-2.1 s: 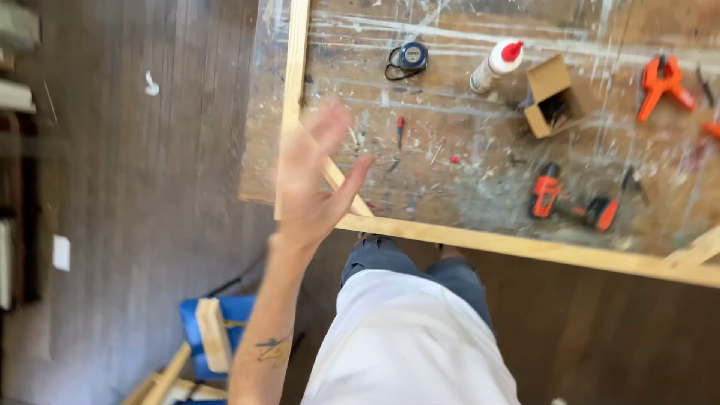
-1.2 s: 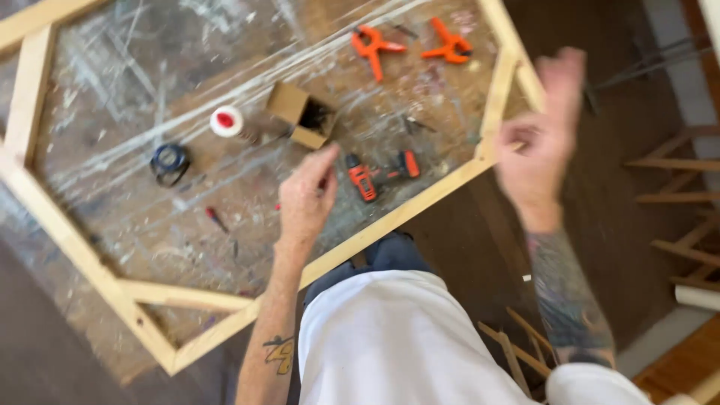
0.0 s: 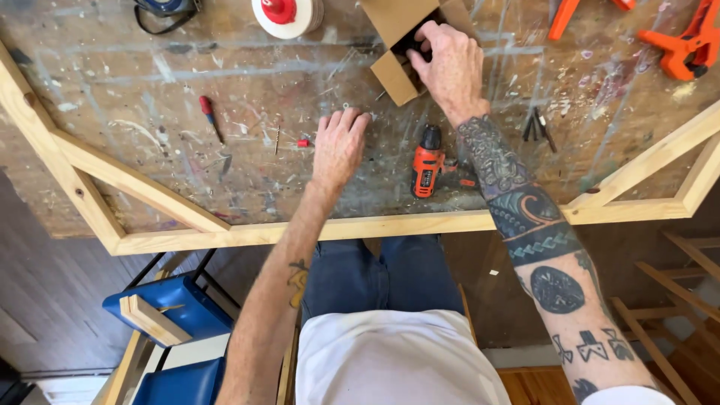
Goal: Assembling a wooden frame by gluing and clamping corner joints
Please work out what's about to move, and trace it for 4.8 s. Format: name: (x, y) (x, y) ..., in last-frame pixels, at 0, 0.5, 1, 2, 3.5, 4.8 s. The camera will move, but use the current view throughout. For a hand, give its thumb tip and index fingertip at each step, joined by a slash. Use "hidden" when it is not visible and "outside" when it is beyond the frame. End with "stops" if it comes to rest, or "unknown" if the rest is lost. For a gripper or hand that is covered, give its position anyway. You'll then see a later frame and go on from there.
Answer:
bunch of black screws: hidden hidden hidden (350, 149) (366, 129) (357, 141)
left hand: (361, 133)/(365, 119) (375, 156)/(376, 147) (367, 145)/(369, 132) (350, 133)/(359, 133) (362, 111)/(378, 103) (346, 114)/(366, 116)
right hand: (411, 54)/(420, 41) (418, 58)/(417, 46) (433, 51)/(437, 40) (422, 62)/(421, 49) (432, 65)/(429, 63) (435, 45)/(439, 44)

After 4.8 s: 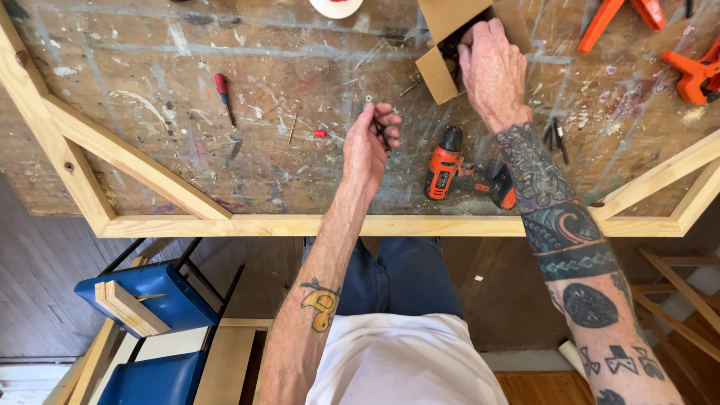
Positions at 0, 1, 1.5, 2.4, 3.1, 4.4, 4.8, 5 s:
small cardboard box: (456, 40) (456, 40) (456, 40) (515, 8) (555, 21) (512, 37) (472, 82) (451, 177)
bunch of black screws: (381, 133) (395, 121) (380, 103) (355, 74) stops
left hand: (370, 104)/(390, 107) (385, 92)/(405, 90) (381, 78)/(369, 52) (447, 66)/(430, 28) (429, 74)/(430, 26) (439, 86)/(436, 43) (461, 94)/(440, 57) (459, 134)/(437, 108)
right hand: (465, 41)/(471, 41) (458, 82)/(458, 74) (509, 59)/(540, 26) (499, 17)/outside (519, 52)/(524, 11) (476, 80)/(474, 67) (482, 91)/(516, 55) (487, 142)/(520, 109)

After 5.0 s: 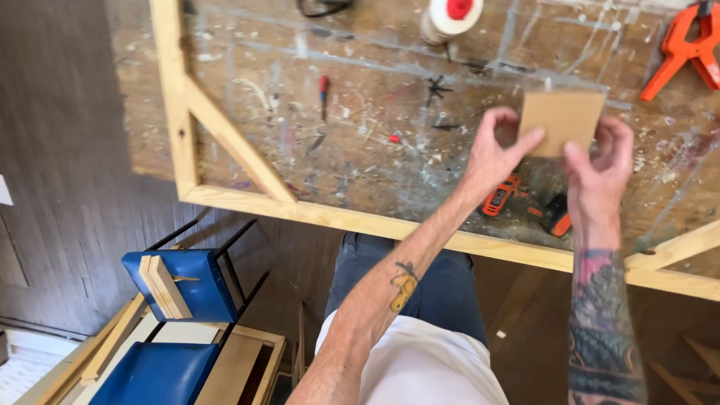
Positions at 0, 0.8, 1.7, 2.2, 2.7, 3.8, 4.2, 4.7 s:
small cardboard box: (560, 124) (247, 326) outside outside outside hidden hidden hidden
small red cap: hidden hidden hidden hidden outside outside (2, 222) (187, 151)
left hand: (533, 138)/(512, 118) (252, 340)/(250, 323) outside outside outside outside outside (179, 158)/(199, 151)
right hand: (561, 146)/(594, 121) (332, 201)/(339, 195) unknown

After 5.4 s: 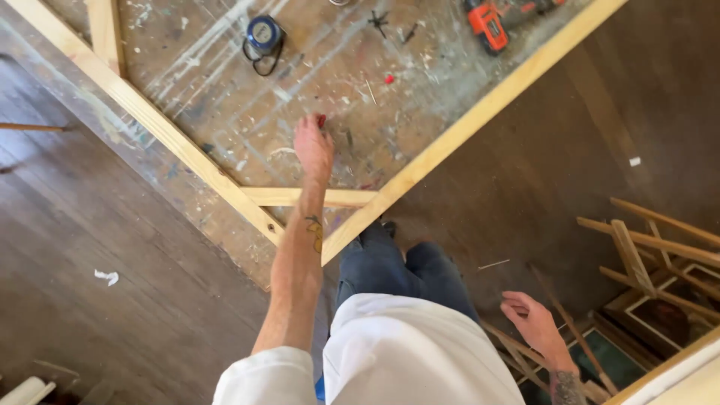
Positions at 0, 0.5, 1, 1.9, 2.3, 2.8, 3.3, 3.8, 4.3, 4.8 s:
white glue bottle with red nozzle: hidden outside outside outside (496, 111) (556, 155) (480, 129) (492, 126) (491, 128) (469, 153)
mitred wooden corner brace: (306, 197) (306, 197) (305, 199) (364, 239) (348, 291) (319, 274) (316, 283) (313, 281) (310, 283) (293, 295)
large rectangular wooden frame: (495, 104) (495, 104) (495, 104) (495, 104) (495, 104) (495, 104) (528, 75) (518, 82) (519, 84) (508, 101)
left hand: (325, 135)/(322, 120) (339, 209)/(341, 180) (337, 213)/(338, 194) (381, 258)/(355, 225) (363, 263)/(347, 246) (346, 238)/(325, 235) (340, 256)/(320, 253) (343, 257)/(323, 255) (338, 257)/(318, 257) (321, 275)/(300, 274)
right hand: (502, 305)/(501, 296) (491, 176)/(485, 165) outside outside (504, 82)/(472, 93) (573, 137)/(537, 143) (488, 114)/(484, 115) (505, 112)/(494, 115) (506, 116)/(491, 112) (484, 137)/(470, 135)

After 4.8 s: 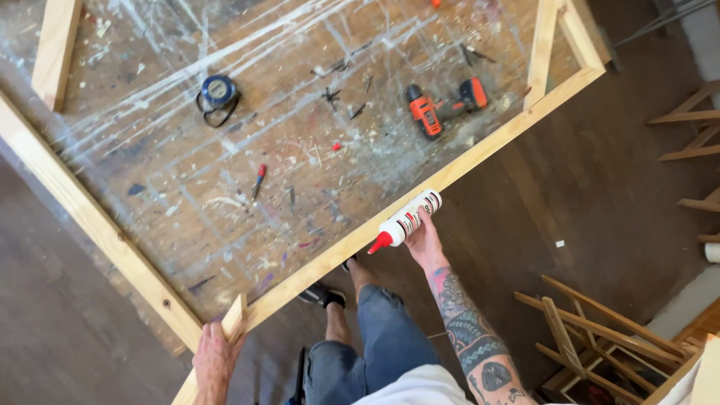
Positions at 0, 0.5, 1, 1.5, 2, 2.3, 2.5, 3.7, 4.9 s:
white glue bottle with red nozzle: (407, 220) (394, 235) (381, 247) (370, 258) (379, 241) (387, 234) (381, 256) (278, 386) outside
mitred wooden corner brace: (210, 358) (199, 375) (197, 380) (187, 390) (197, 369) (201, 365) (209, 395) outside outside
large rectangular wooden frame: (444, 178) (425, 194) (377, 231) (360, 245) (365, 230) (372, 225) (386, 212) stops
left hand: (247, 336)/(223, 333) (232, 348)/(207, 337) (228, 356)/(204, 352) (217, 370)/(197, 364) (228, 349)/(211, 339) (233, 345)/(213, 339) (240, 363)/(222, 370) outside outside
right hand: (421, 208)/(409, 204) (405, 222)/(398, 225) (390, 235)/(383, 229) (381, 245)/(372, 242) (389, 229)/(382, 220) (398, 221)/(388, 218) (393, 244)/(382, 233) (290, 379)/(275, 283) outside/(304, 316)

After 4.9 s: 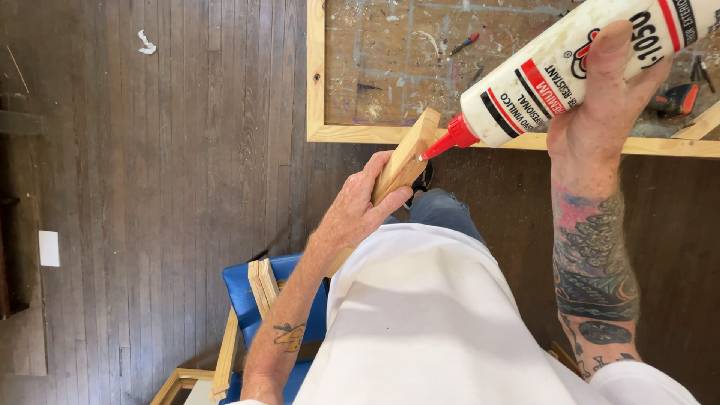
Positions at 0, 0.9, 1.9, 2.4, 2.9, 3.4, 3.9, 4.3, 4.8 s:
white glue bottle with red nozzle: (579, 70) (575, 89) (553, 94) (561, 76) outside (560, 10) outside stops
mitred wooden corner brace: (380, 191) (347, 112) (388, 97) (392, 99) (371, 81) (385, 37) (407, 36) (403, 55) (390, 85)
left hand: (407, 191)/(404, 165) (336, 47)/(355, 59) (367, 28)/(382, 51) (374, 24)/(388, 50) outside/(373, 18) (409, 16)/(375, 1) (432, 30)/(422, 0) (433, 53)/(423, 17) (415, 86)/(413, 43)
right hand: (617, 37)/(660, 6) (672, 73)/(631, 7) (608, 85)/(654, 34) (619, 59)/(685, 17) outside (545, 10)/outside (498, 4)/outside outside outside

